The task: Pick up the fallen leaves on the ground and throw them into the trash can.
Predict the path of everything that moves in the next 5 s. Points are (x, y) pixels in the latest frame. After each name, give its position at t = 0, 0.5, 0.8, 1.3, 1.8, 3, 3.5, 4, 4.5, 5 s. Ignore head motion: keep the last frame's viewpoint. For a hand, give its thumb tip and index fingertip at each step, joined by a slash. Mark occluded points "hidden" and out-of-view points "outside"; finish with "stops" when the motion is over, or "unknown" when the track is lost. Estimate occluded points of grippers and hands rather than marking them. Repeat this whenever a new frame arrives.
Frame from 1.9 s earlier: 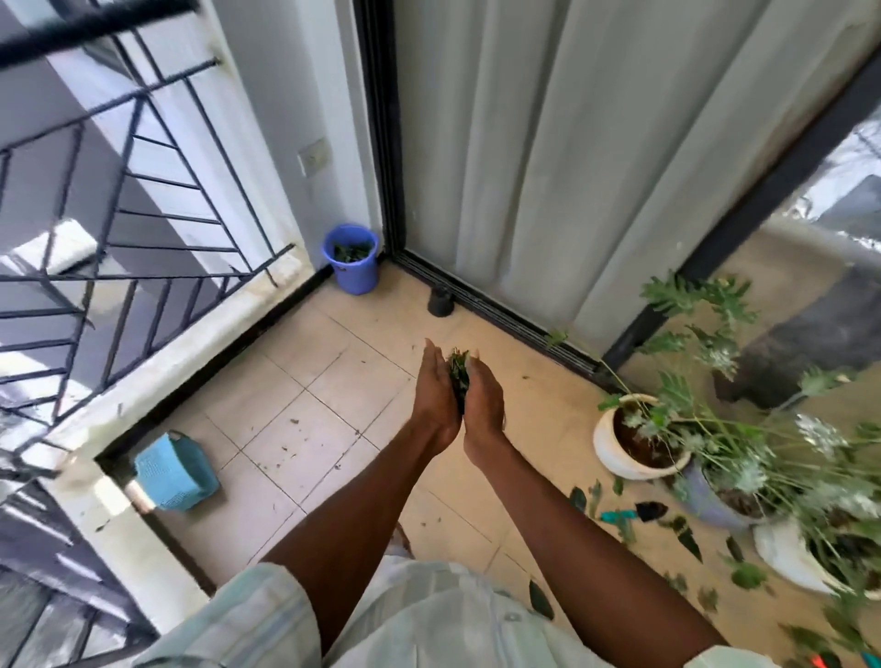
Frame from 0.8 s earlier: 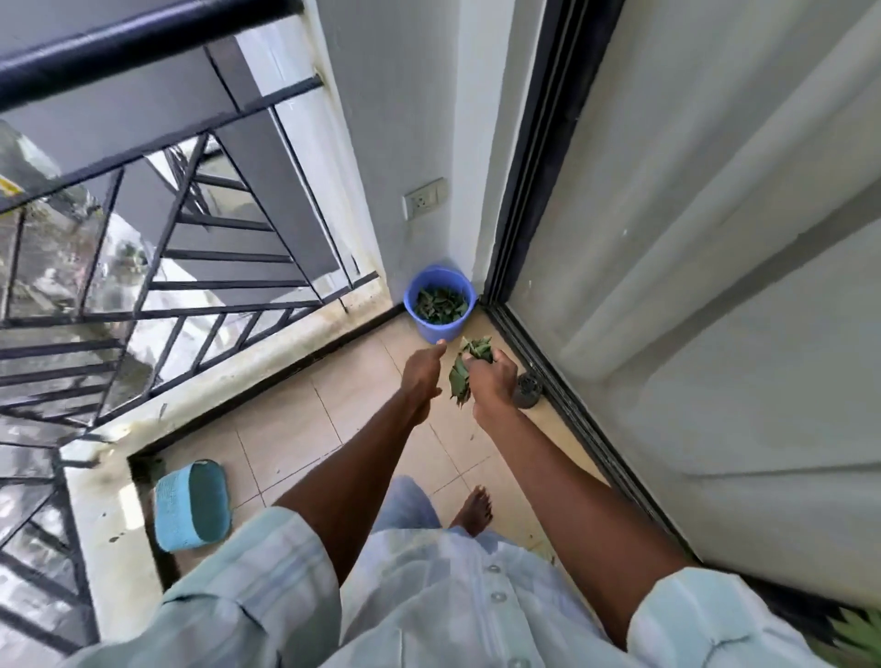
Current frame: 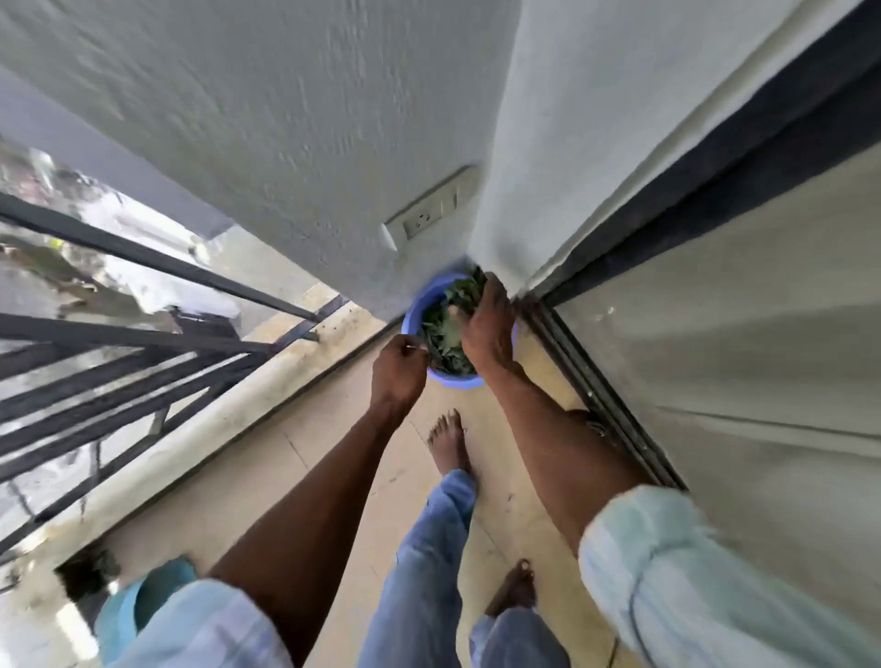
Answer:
left hand: (421, 352)/(430, 352) (411, 401)/(410, 384) (407, 568)/(413, 529) outside outside outside outside outside outside outside
right hand: (457, 307)/(493, 280) (471, 403)/(479, 365) (473, 582)/(486, 526) outside outside outside outside outside outside outside

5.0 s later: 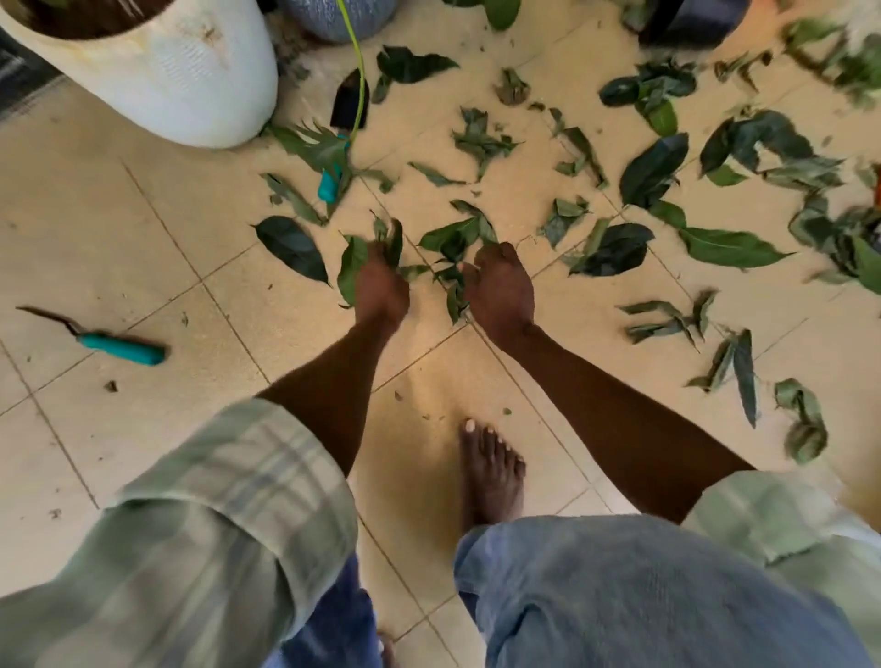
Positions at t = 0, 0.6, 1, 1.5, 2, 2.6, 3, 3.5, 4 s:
bunch of green leaves: (391, 248) (450, 277) (464, 288) (421, 293) (417, 287) (404, 284) (387, 279) (382, 283) (372, 291)
left hand: (395, 269)/(389, 249) (439, 272)/(453, 281) (483, 274)/(486, 282) (417, 278)/(429, 272) (416, 252)/(418, 273) (401, 255)/(404, 270) (383, 255)/(390, 262) (378, 259)/(381, 270) (368, 267)/(368, 277)
right hand: (469, 267)/(479, 265) (468, 286)/(467, 279) (462, 298)/(461, 294) (508, 317)/(507, 283) (494, 263)/(498, 262) (506, 267)/(510, 251) (450, 264)/(445, 251) (476, 232)/(482, 214) (469, 328)/(454, 318)

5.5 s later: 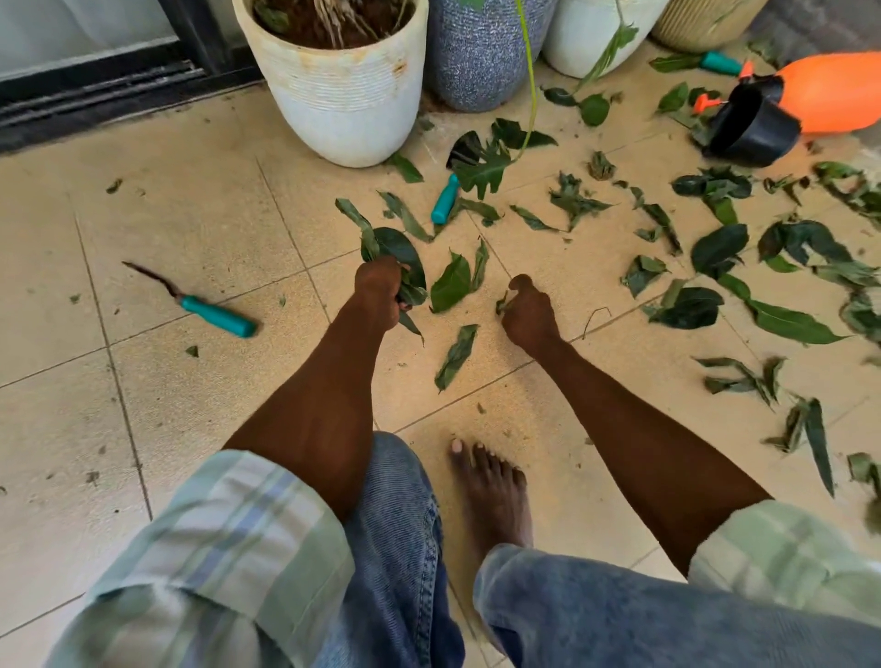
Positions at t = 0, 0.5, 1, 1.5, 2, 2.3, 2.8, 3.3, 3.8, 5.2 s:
bunch of green leaves: (396, 280) (393, 282) (373, 283) (384, 282) (373, 283) (357, 283) (332, 287) (331, 285) (342, 299) (376, 283)
left hand: (393, 269)/(409, 268) (387, 273)/(403, 272) (362, 272)/(380, 270) (375, 272)/(389, 269) (359, 271)/(378, 268) (345, 273)/(361, 268) (318, 279)/(335, 273) (314, 277)/(333, 270) (335, 285)/(346, 281) (373, 267)/(374, 260)
right hand: (509, 309)/(509, 293) (463, 365)/(444, 357) (446, 299)/(450, 268) (463, 330)/(455, 318) (467, 311)/(455, 295) (429, 266)/(427, 256) (415, 314)/(396, 298) (393, 241)/(393, 230) (410, 285)/(403, 269) (454, 266)/(446, 264)

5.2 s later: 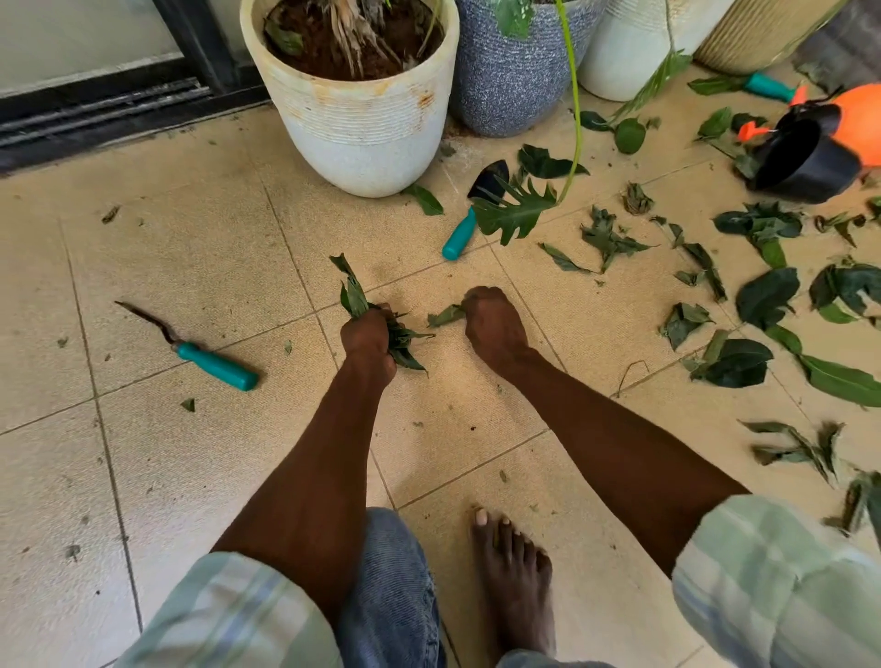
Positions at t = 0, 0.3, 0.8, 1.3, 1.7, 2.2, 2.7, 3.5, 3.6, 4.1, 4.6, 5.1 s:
bunch of green leaves: (392, 333) (380, 337) (361, 337) (341, 336) (351, 332) (462, 338) (412, 340) (571, 371) (584, 373) (635, 405) (645, 377) (635, 349)
left hand: (388, 316)/(390, 309) (372, 314)/(371, 315) (355, 314)/(355, 314) (336, 315)/(334, 311) (350, 315)/(350, 306) (477, 280)/(487, 315) (399, 320)/(416, 320) (574, 343)/(589, 353) (589, 348)/(606, 357) (642, 382)/(657, 391) (649, 355)/(660, 363) (643, 320)/(642, 324)
right hand: (477, 312)/(468, 309) (445, 328)/(443, 297) (435, 319)/(431, 316) (422, 210)/(425, 198) (401, 257)/(394, 255) (478, 323)/(487, 313) (488, 323)/(482, 296) (635, 398)/(639, 369) (630, 414)/(620, 391) (685, 449)/(681, 423) (725, 383)/(716, 379) (726, 367)/(725, 372)

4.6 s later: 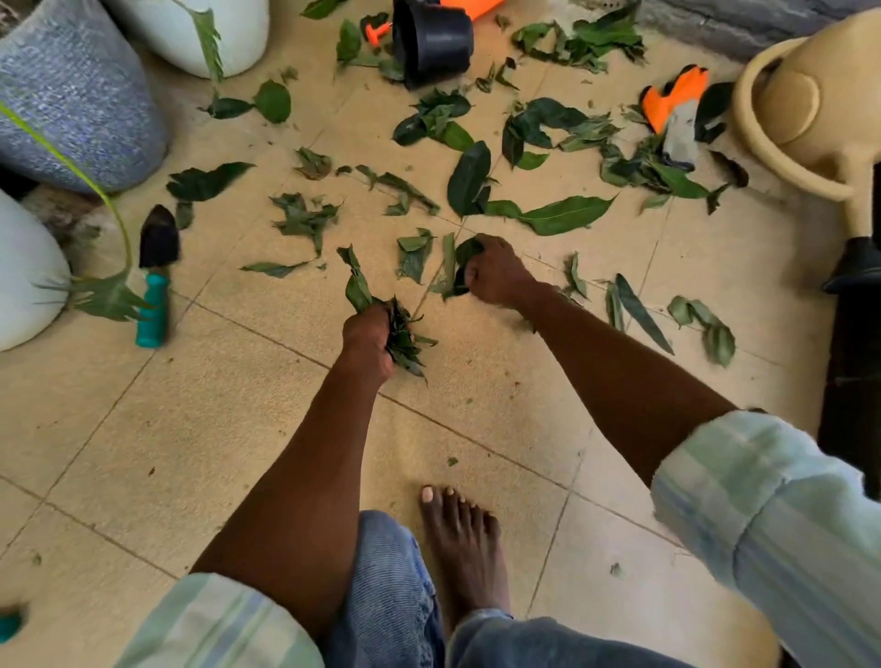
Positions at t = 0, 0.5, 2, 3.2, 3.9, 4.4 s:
bunch of green leaves: (398, 331) (376, 311) (322, 320) (358, 320) (486, 319) (485, 321)
bunch of dark green leaves: (463, 264) (446, 279) (380, 346) (395, 338) (554, 319) (540, 355)
left hand: (388, 309)/(400, 310) (360, 284)/(368, 285) (302, 301)/(314, 296) (347, 297)/(357, 295) (483, 290)/(490, 292) (487, 298)/(491, 299)
right hand: (471, 284)/(470, 281) (449, 278)/(457, 280) (392, 347)/(378, 330) (400, 334)/(389, 318) (554, 319)/(570, 302) (546, 359)/(548, 337)

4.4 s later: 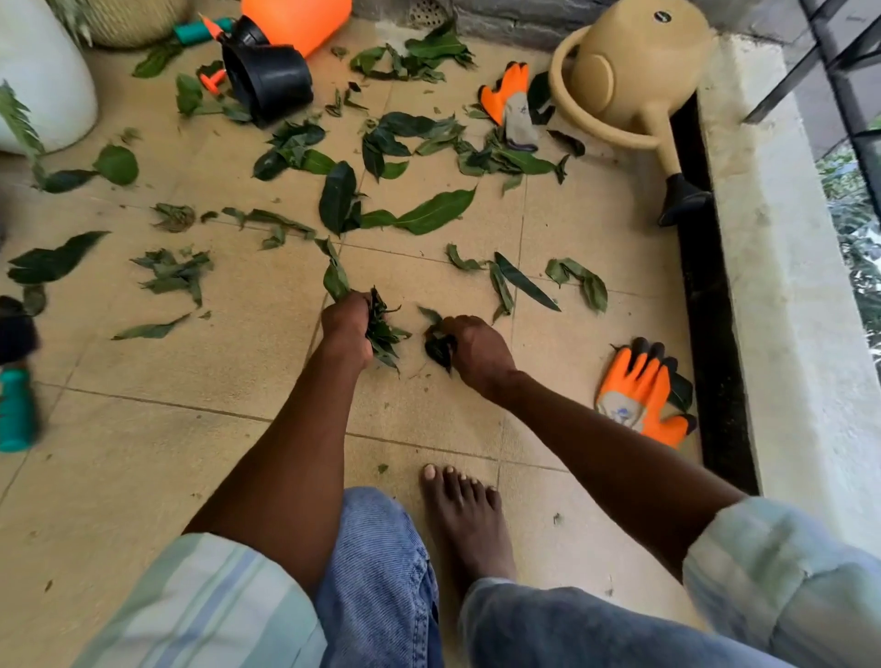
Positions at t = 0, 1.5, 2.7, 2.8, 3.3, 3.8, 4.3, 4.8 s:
bunch of green leaves: (379, 325) (380, 321) (426, 319) (423, 318) (304, 45) hidden hidden hidden
bunch of dark green leaves: (439, 343) (444, 314) (517, 272) (515, 256) (424, 157) hidden hidden hidden
left hand: (374, 303)/(379, 303) (371, 299)/(378, 299) (427, 297)/(430, 298) (419, 294)/(425, 294) outside unknown
right hand: (445, 344)/(442, 324) (449, 319)/(455, 311) (531, 284)/(531, 275) (516, 269)/(516, 271) (421, 138)/(413, 136) unknown

